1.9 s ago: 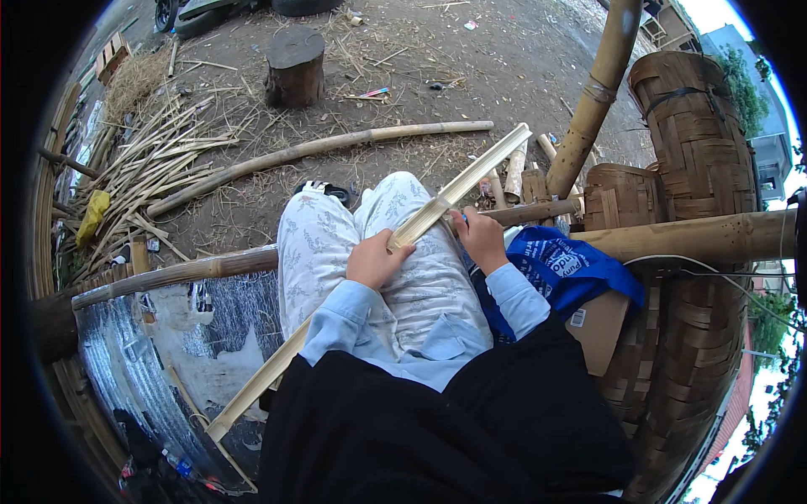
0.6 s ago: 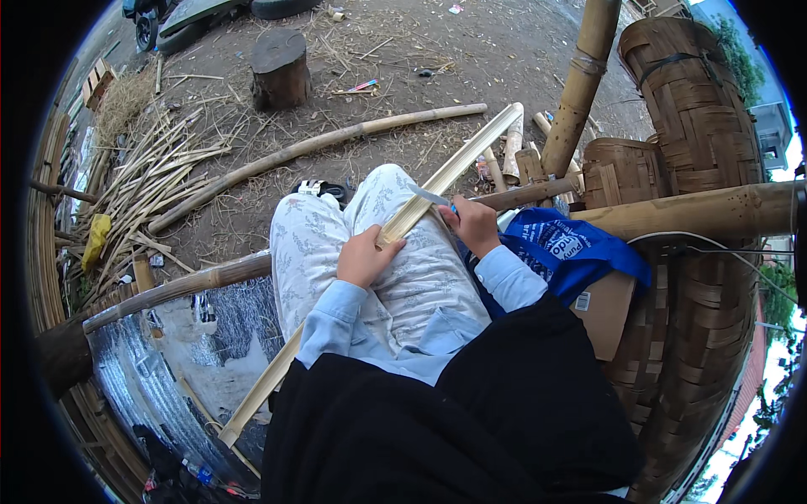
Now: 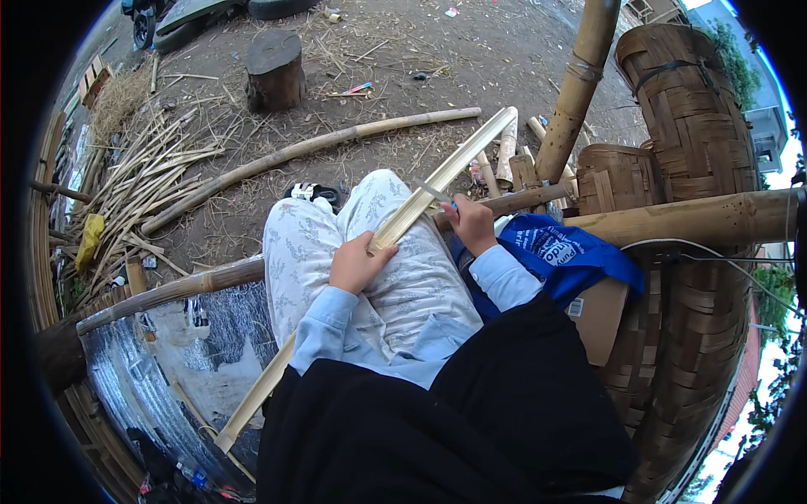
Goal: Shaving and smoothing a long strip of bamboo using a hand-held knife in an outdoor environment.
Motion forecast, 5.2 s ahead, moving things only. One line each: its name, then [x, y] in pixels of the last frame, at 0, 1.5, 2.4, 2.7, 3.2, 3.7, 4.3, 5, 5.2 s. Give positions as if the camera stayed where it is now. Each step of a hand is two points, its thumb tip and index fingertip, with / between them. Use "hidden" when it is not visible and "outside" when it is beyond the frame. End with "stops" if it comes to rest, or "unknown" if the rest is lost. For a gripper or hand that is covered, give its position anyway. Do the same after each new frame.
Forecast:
long split bamboo strip: [382, 241] [389, 235] [383, 237] [383, 235] [381, 241] [381, 245] [378, 254] [344, 280] [345, 279]
blue-handled knife: [451, 203] [480, 166] [490, 146] [494, 146] [490, 140] [500, 135] [507, 184] [449, 248] [447, 242]
left hand: [396, 246]/[373, 248] [400, 244]/[375, 247] [394, 245]/[373, 247] [398, 243]/[375, 245] [395, 249]/[371, 253] [395, 253]/[372, 256] [391, 263]/[366, 262] [420, 257]/[393, 237] [421, 252]/[393, 240]
right hand: [455, 193]/[467, 202] [477, 168]/[480, 172] [493, 147]/[495, 154] [496, 151]/[497, 153] [493, 136]/[495, 141] [499, 136]/[501, 141] [490, 186]/[494, 201] [435, 243]/[454, 255] [440, 248]/[452, 256]

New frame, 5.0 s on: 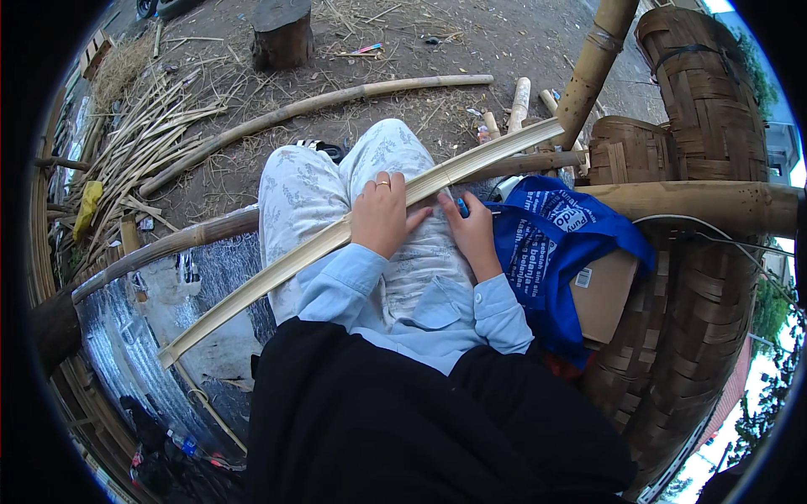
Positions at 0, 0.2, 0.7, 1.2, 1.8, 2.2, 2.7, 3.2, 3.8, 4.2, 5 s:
blue-handled knife: [455, 204] [455, 196] [447, 191] [448, 193] [485, 165] [454, 185] [488, 160] [453, 168] [455, 175] [497, 136] [489, 128]
left hand: [425, 210]/[397, 187] [427, 205]/[397, 191] [426, 193]/[396, 188] [426, 191]/[395, 188] [424, 191]/[393, 190] [422, 187]/[392, 190] [427, 190]/[395, 190] [426, 185]/[396, 189] [426, 191]/[397, 193] [428, 193]/[398, 194] [423, 190]/[393, 192]
right hand: [441, 197]/[460, 212] [446, 201]/[458, 212] [447, 200]/[460, 213] [445, 200]/[458, 211] [478, 172]/[487, 189] [450, 190]/[461, 201] [485, 163]/[494, 187] [449, 170]/[461, 192] [454, 177]/[466, 197] [496, 133]/[500, 157] [488, 129]/[494, 147]

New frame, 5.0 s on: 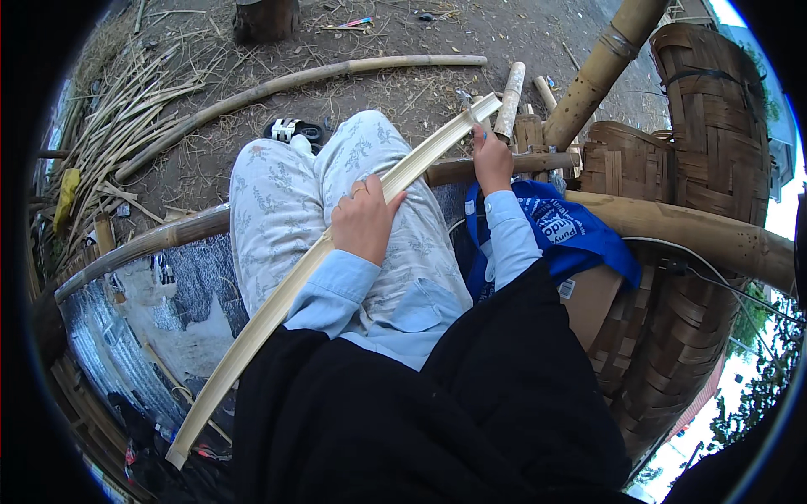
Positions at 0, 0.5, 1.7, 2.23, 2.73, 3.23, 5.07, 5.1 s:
long split bamboo strip: [327, 242] [339, 240] [377, 188] [377, 186] [376, 187] [332, 235] [374, 186] [375, 186]
blue-handled knife: [478, 125] [476, 113] [424, 183] [442, 160] [433, 158] [481, 117] [407, 188] [409, 188]
right hand: [476, 126]/[482, 144] [473, 113]/[480, 126] [426, 192]/[435, 207] [438, 171]/[446, 187] [435, 158]/[451, 173] [473, 122]/[480, 136] [417, 182]/[433, 197] [409, 192]/[429, 203]

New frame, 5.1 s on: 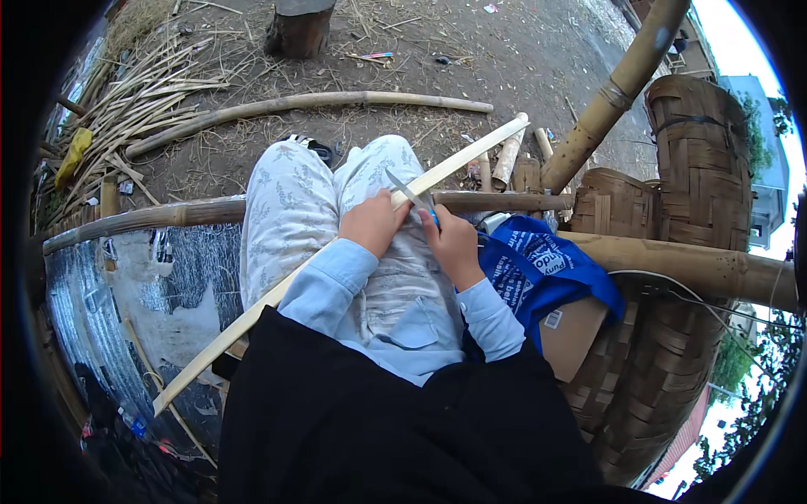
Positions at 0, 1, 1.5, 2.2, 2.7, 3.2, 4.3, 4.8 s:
long split bamboo strip: [393, 200] [339, 242] [339, 241] [338, 241] [341, 240] [346, 245] [357, 244] [357, 244]
blue-handled knife: [424, 207] [461, 191] [496, 167] [488, 169] [519, 161] [501, 179] [418, 174] [383, 187]
left hand: [413, 203]/[383, 209] [414, 207]/[383, 209] [418, 209]/[387, 208] [415, 209]/[385, 208] [416, 208]/[386, 207] [424, 222]/[394, 209] [330, 184]/[358, 176] [340, 175]/[384, 166]
right hand: [425, 210]/[440, 225] [466, 187]/[475, 206] [494, 170]/[500, 191] [495, 175]/[503, 189] [517, 160]/[519, 179] [500, 183]/[494, 194] [423, 164]/[411, 194] [413, 170]/[405, 206]

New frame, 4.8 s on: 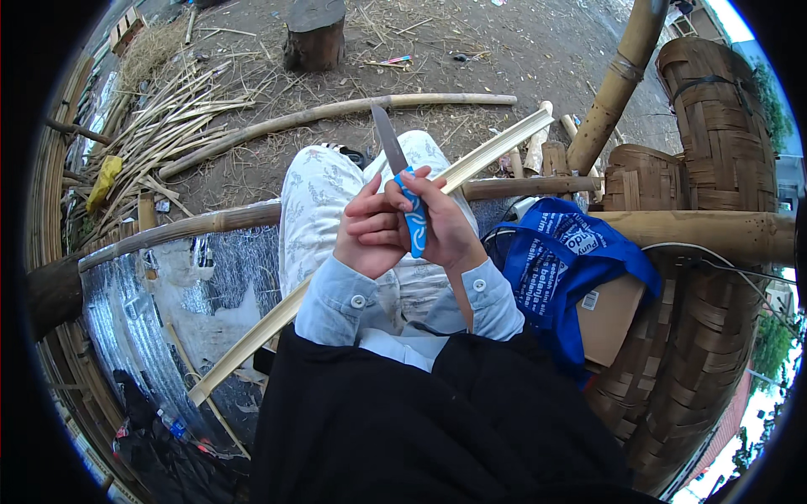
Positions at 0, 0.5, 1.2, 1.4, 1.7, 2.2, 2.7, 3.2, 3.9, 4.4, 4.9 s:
long split bamboo strip: [376, 227] [376, 227] [376, 227] [385, 225] [388, 227] [387, 209] [388, 209] [390, 206] stops
blue-handled knife: [403, 176] [454, 166] [515, 176] [512, 182] [484, 178] [475, 177] [464, 174] [457, 184] [472, 165] [472, 158] [443, 179]
left hand: [364, 171]/[405, 158] [373, 187]/[411, 180] [366, 189]/[361, 186] [396, 233]/[372, 214] [396, 247]/[387, 220] [391, 222]/[387, 197] stops
right hand: [430, 159]/[426, 193] [454, 161]/[445, 188] [506, 171]/[496, 184] [505, 178]/[495, 190] [489, 186]/[490, 173] [469, 178]/[484, 183] [458, 180]/[475, 183] [462, 178]/[477, 190] [473, 165]/[485, 177] [468, 168]/[479, 177] [439, 182]/[452, 185]

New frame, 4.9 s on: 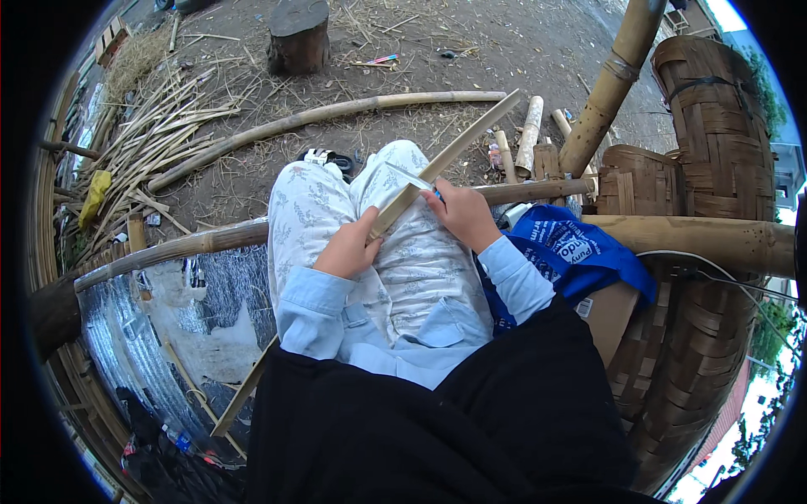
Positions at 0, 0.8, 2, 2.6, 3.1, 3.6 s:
long split bamboo strip: [380, 226] [269, 216] [211, 290] [238, 269] [274, 253] [344, 218]
blue-handled knife: [430, 189] [444, 189] [428, 156] [488, 130] [475, 141] [455, 176]
left hand: [378, 239]/[374, 216] [290, 230]/[284, 196] [232, 290]/[217, 267] [257, 277]/[246, 254] [294, 259]/[281, 237] [350, 232]/[343, 207]
right hand: [426, 193]/[441, 194] [425, 204]/[437, 220] [432, 136]/[416, 130] [457, 129]/[442, 120] [471, 134]/[460, 127] [452, 165]/[431, 153]

